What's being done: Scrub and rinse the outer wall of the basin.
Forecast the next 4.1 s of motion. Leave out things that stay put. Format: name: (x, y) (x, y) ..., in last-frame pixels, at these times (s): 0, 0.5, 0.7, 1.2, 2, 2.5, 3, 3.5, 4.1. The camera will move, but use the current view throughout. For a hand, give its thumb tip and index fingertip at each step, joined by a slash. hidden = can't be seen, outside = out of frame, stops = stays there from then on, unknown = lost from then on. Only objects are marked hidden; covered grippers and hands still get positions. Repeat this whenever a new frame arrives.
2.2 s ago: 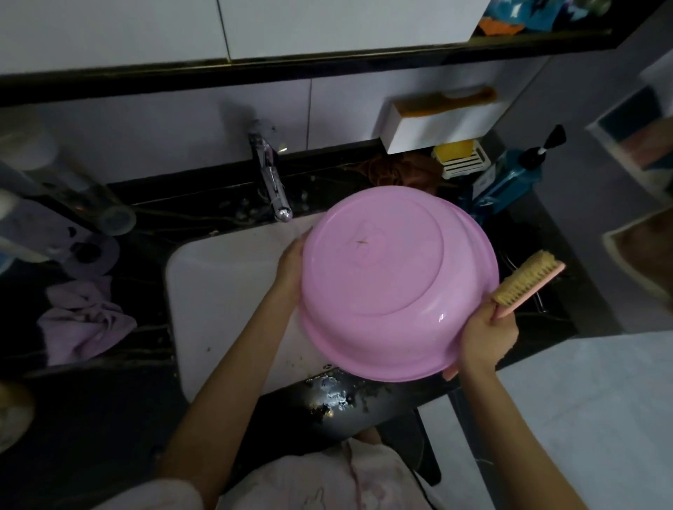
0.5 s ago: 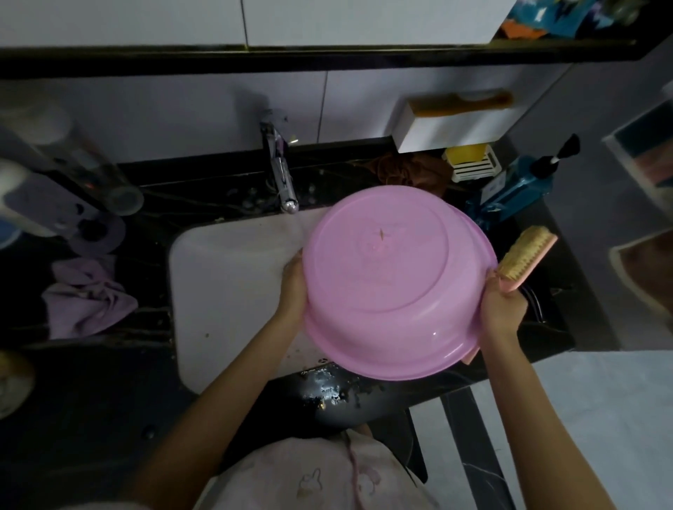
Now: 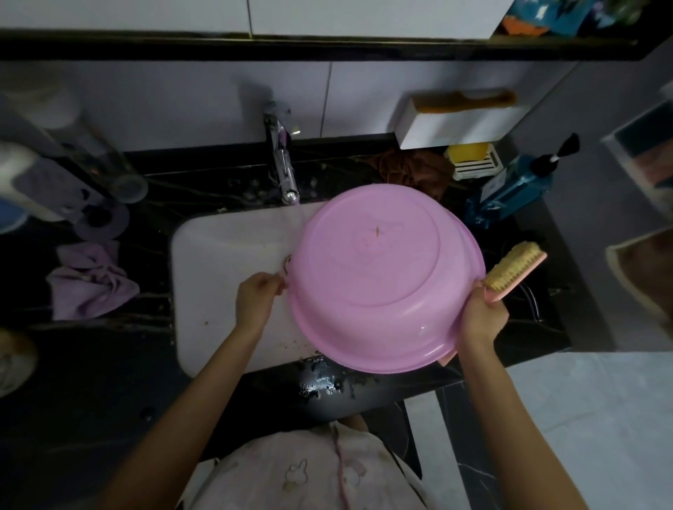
pink plastic basin: (385, 278) (379, 292) (376, 279) (382, 280) (371, 281) (383, 273) (390, 278) (381, 275) (392, 277)
pink-handled scrub brush: (496, 292) (493, 269) (492, 267) (494, 266) (478, 290) (501, 274) (496, 290) (492, 291) (506, 254)
left hand: (278, 273)/(286, 282) (302, 245)/(311, 243) (304, 220)/(313, 225) (313, 245)/(317, 252) (287, 291)/(287, 285) (303, 243)/(310, 232) (305, 247)/(308, 234) (297, 260)/(306, 259) (321, 225)/(330, 231)
right hand: (478, 282)/(472, 285) (477, 260)/(471, 269) (470, 253)/(474, 261) (479, 259)/(477, 264) (467, 286)/(457, 289) (481, 257)/(484, 269) (482, 284)/(471, 287) (472, 279)/(461, 284) (483, 241)/(486, 250)

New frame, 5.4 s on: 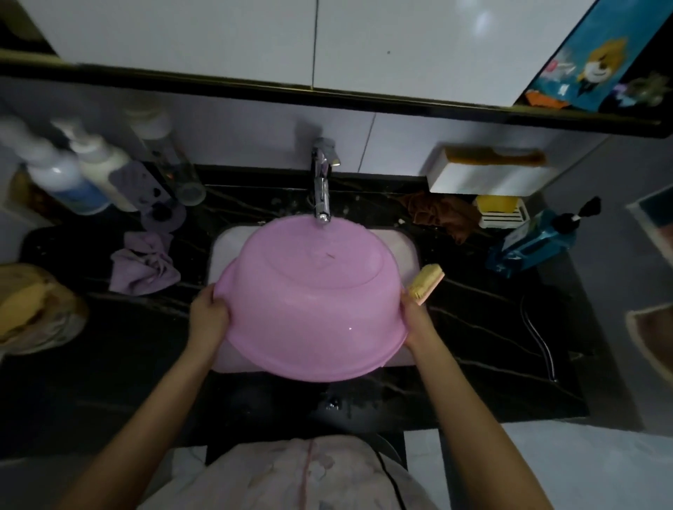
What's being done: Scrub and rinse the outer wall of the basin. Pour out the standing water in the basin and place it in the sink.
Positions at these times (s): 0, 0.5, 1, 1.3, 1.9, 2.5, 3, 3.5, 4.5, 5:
pink plastic basin: (312, 298) (304, 267) (317, 266) (329, 273) (313, 284) (245, 271) (257, 323) (348, 303) (304, 294) (298, 308)
pink-handled scrub brush: (420, 293) (396, 306) (431, 283) (447, 268) (430, 297) (383, 263) (375, 282) (459, 233) (340, 189) (428, 252)
left hand: (218, 307)/(229, 286) (221, 270)/(220, 263) (220, 275)/(233, 281) (251, 307)/(246, 297) (221, 261)/(203, 277) (144, 205)/(129, 207) (175, 251)/(159, 250) (265, 261)/(247, 274) (216, 291)/(210, 292) (216, 295)/(213, 298)
right hand: (390, 287)/(386, 293) (384, 274)/(380, 293) (406, 287)/(400, 284) (420, 277)/(421, 260) (400, 297)/(403, 292) (346, 265)/(345, 262) (347, 280)/(344, 285) (427, 243)/(422, 243) (352, 194)/(324, 153) (418, 251)/(429, 217)

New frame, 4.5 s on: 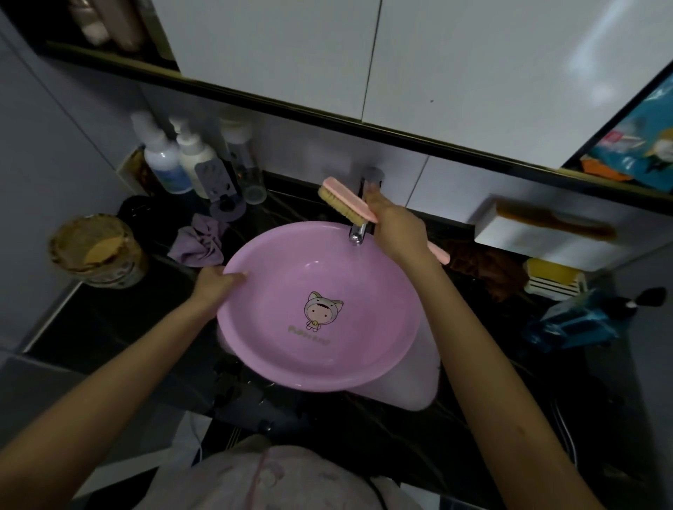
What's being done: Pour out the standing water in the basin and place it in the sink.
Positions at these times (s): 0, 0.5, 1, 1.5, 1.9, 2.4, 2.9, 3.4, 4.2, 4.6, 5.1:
pink plastic basin: (320, 306) (310, 317) (323, 326) (341, 344) (337, 342) (312, 335) (320, 311) (388, 327) (397, 323) (425, 296) (409, 272)
pink-handled scrub brush: (371, 216) (444, 297) (464, 338) (480, 350) stops
left hand: (244, 279)/(240, 279) (243, 282)/(240, 284) (257, 285)/(252, 285) (277, 285)/(271, 290) (276, 275)/(262, 282) (243, 275)/(237, 283) (249, 278)/(244, 285) (308, 310)/(302, 311) (313, 296)/(312, 294) (356, 288)/(351, 272) (333, 298)/(340, 295)
right hand: (385, 224)/(368, 182) (437, 295)/(459, 265) (466, 340)/(464, 343) (425, 343)/(442, 328) (346, 309)/(348, 285) (322, 326)/(314, 299) (384, 323)/(372, 319) (492, 301)/(483, 296) (497, 316)/(493, 306) (490, 277)/(505, 237) (357, 295)/(373, 254)

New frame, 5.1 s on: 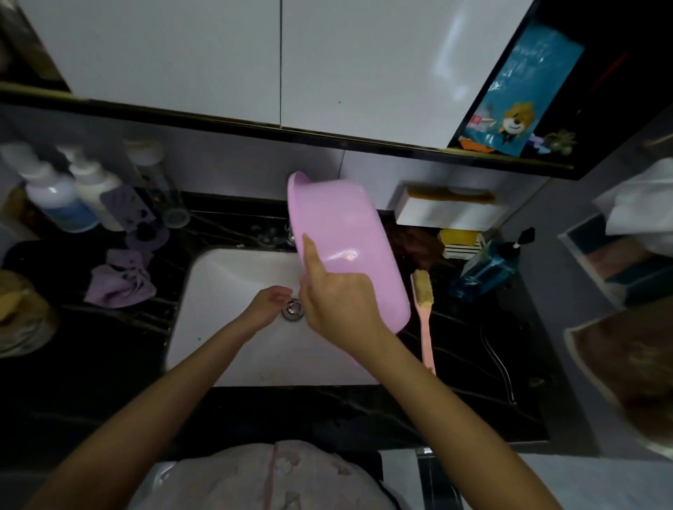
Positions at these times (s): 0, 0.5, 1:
pink plastic basin: (352, 252) (384, 240) (344, 300)
left hand: (284, 301)/(290, 297) (268, 297)/(274, 291) (268, 314)/(255, 302)
right hand: (311, 285)/(317, 244) (350, 258)/(358, 220) (423, 276)/(414, 264)

